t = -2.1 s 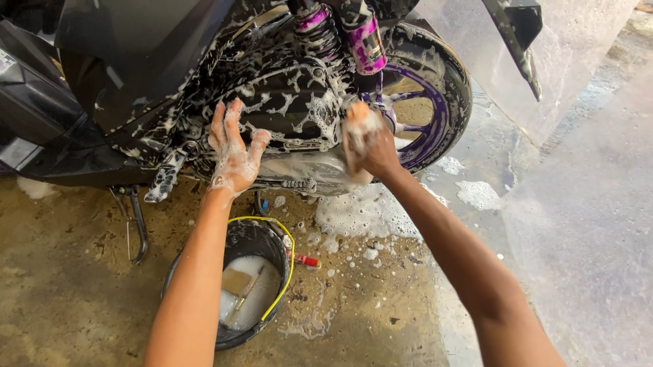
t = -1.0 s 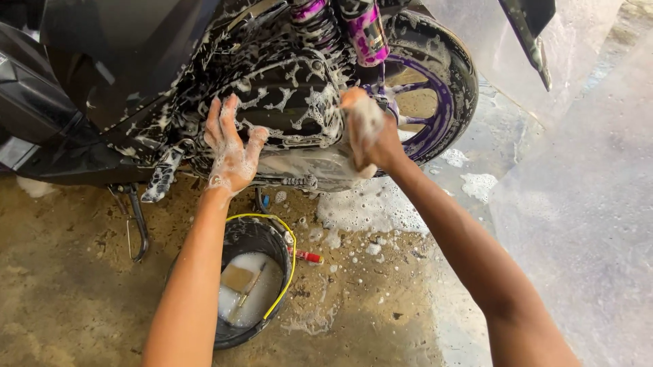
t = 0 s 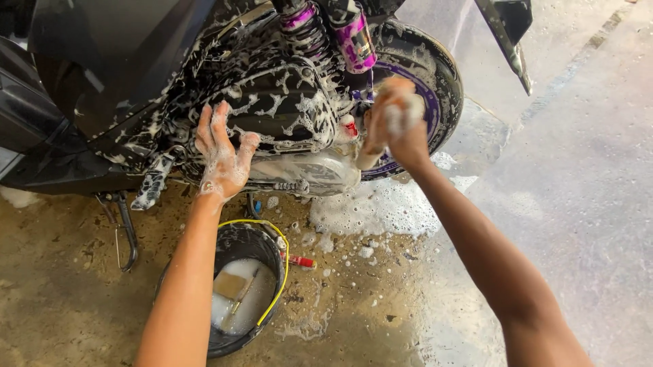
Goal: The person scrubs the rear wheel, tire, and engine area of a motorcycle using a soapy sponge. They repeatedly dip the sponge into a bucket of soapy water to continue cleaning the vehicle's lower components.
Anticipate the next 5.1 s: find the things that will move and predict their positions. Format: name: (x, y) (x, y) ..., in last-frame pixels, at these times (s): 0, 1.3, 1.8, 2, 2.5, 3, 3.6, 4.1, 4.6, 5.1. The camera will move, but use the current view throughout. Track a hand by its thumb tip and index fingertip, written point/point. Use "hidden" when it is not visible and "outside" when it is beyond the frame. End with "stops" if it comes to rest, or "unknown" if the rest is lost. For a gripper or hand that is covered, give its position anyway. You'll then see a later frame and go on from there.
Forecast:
orange soapy sponge cloth: (386, 112) (373, 150) (376, 127) (363, 169) (305, 168) (290, 165) (325, 180) (336, 175) (352, 162) (349, 158)
left hand: (254, 134)/(225, 102) (254, 133)/(224, 101) (256, 134)/(226, 102) (255, 132)/(228, 103) (255, 125)/(233, 95) (256, 128)/(235, 95) (255, 132)/(239, 100) (249, 136)/(228, 101) (251, 138)/(228, 104) (245, 136)/(220, 101)
right hand: (388, 115)/(389, 101) (381, 143)/(388, 136) (365, 153)/(367, 138) (361, 166)/(362, 172) (307, 172)/(311, 171) (279, 188)/(282, 172) (328, 192)/(303, 198) (342, 177)/(321, 181) (366, 173)/(346, 169) (354, 173)/(347, 162)

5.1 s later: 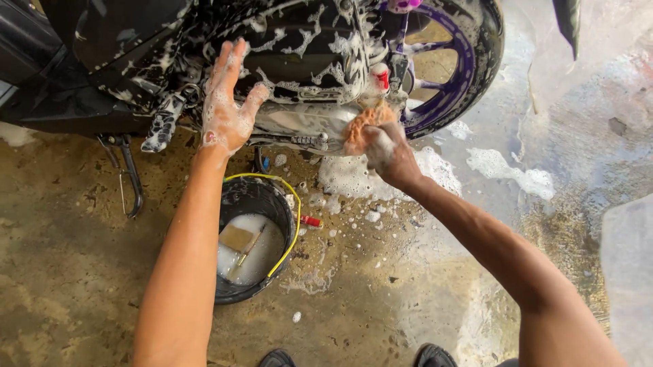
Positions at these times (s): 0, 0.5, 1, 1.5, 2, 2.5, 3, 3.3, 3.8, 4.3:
orange soapy sponge cloth: (367, 126) (385, 110) (393, 94) (388, 78) (377, 134) (379, 110) (373, 107) (372, 120) (382, 70) (369, 97)
left hand: (264, 87)/(241, 42) (259, 84)/(236, 41) (265, 85)/(244, 39) (270, 84)/(240, 39) (273, 87)/(237, 38) (270, 85)/(254, 37) (279, 87)/(258, 38) (280, 89)/(261, 38) (280, 91)/(262, 40) (276, 88)/(256, 38)
right hand: (370, 143)/(365, 131) (377, 119)/(383, 94) (381, 121)/(382, 90) (377, 100)/(382, 80) (373, 142)/(375, 140) (359, 123)/(370, 96) (371, 129)/(374, 114) (365, 130)/(372, 124) (377, 94)/(375, 82) (364, 116)/(362, 107)

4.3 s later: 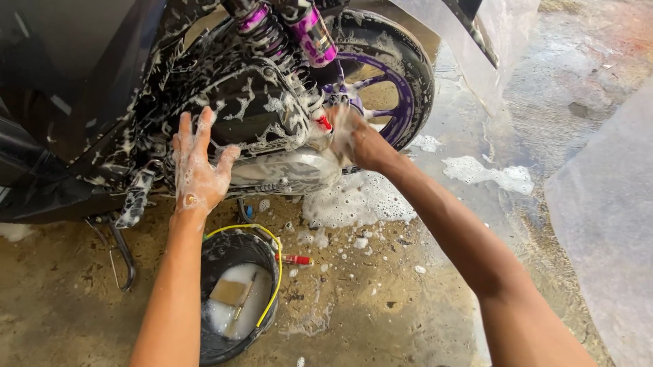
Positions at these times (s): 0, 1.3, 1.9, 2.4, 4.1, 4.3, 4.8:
orange soapy sponge cloth: (339, 127) (334, 114) (328, 103) (337, 154) (353, 111) (354, 125) (349, 107)
right hand: (337, 145)/(334, 137) (334, 128)/(328, 106) (339, 104)/(334, 94) (342, 158)/(340, 150) (350, 120)/(350, 103) (347, 130)/(351, 113) (354, 103)/(350, 91)

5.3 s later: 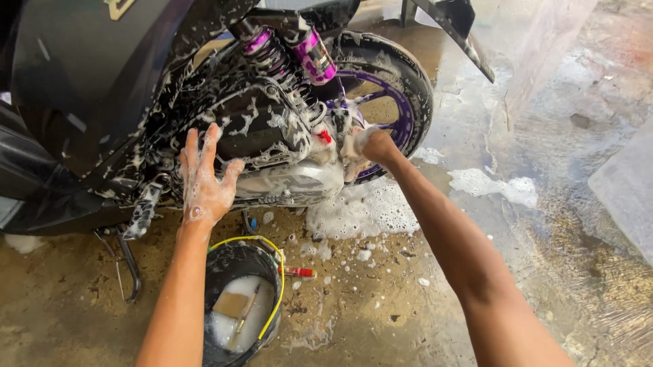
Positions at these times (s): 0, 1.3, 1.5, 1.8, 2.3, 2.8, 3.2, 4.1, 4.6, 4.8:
orange soapy sponge cloth: (354, 148) (341, 149) (348, 181) (350, 151) (348, 153) (340, 132) (344, 176) (360, 129) (342, 154) (338, 115)
right hand: (356, 149)/(362, 146) (343, 154)/(342, 142) (341, 190)/(343, 170) (347, 147)/(344, 141) (339, 160)/(340, 144) (337, 140)/(331, 122) (344, 171)/(338, 170) (352, 144)/(356, 129) (338, 155)/(341, 158) (345, 117)/(328, 120)

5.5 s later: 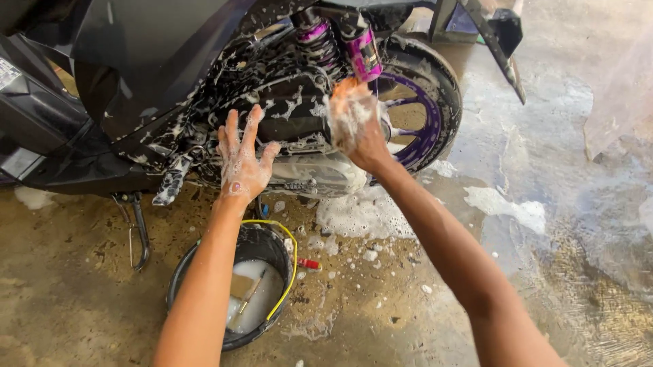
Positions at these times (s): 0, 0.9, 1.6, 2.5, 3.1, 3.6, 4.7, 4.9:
orange soapy sponge cloth: (348, 102) (328, 86) (335, 118) (333, 61) (324, 67) (344, 84) (345, 118) (347, 143)
left hand: (276, 146)/(258, 110) (279, 149)/(261, 114) (278, 152)/(254, 110) (276, 156)/(252, 117) stops
right hand: (344, 119)/(349, 100) (333, 116)/(321, 90) (342, 145)/(324, 120) (324, 70)/(331, 67) (327, 85)/(320, 77) (349, 95)/(340, 98) (339, 144)/(341, 138) (348, 173)/(348, 169)

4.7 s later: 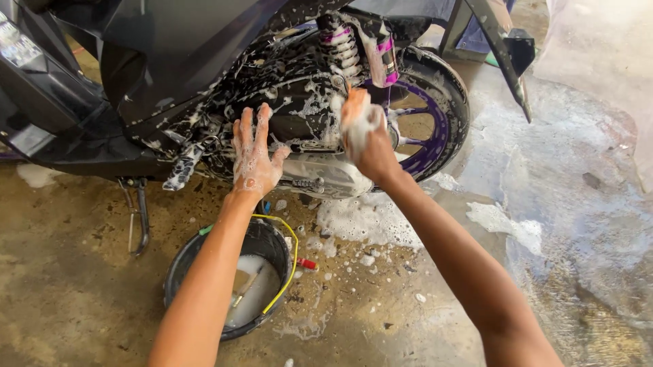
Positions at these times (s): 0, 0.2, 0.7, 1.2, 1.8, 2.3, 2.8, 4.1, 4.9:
orange soapy sponge cloth: (355, 114) (354, 139) (327, 168) (326, 168) (328, 161) (331, 159) (339, 163) (353, 167) (381, 184)
left hand: (285, 149)/(265, 106) (284, 147)/(264, 105) (285, 147)/(264, 105) (285, 145)/(263, 105) (280, 144)/(255, 104) (279, 147)/(255, 106) (278, 139)/(257, 106) (274, 131)/(250, 105) (275, 131)/(258, 103)
right hand: (347, 139)/(349, 133) (354, 168)/(353, 164) (335, 192)/(327, 181) (342, 192)/(334, 183) (354, 193)/(357, 192) (352, 173)/(353, 175) (364, 189)/(363, 188) (366, 181)/(347, 171) (386, 187)/(387, 187)

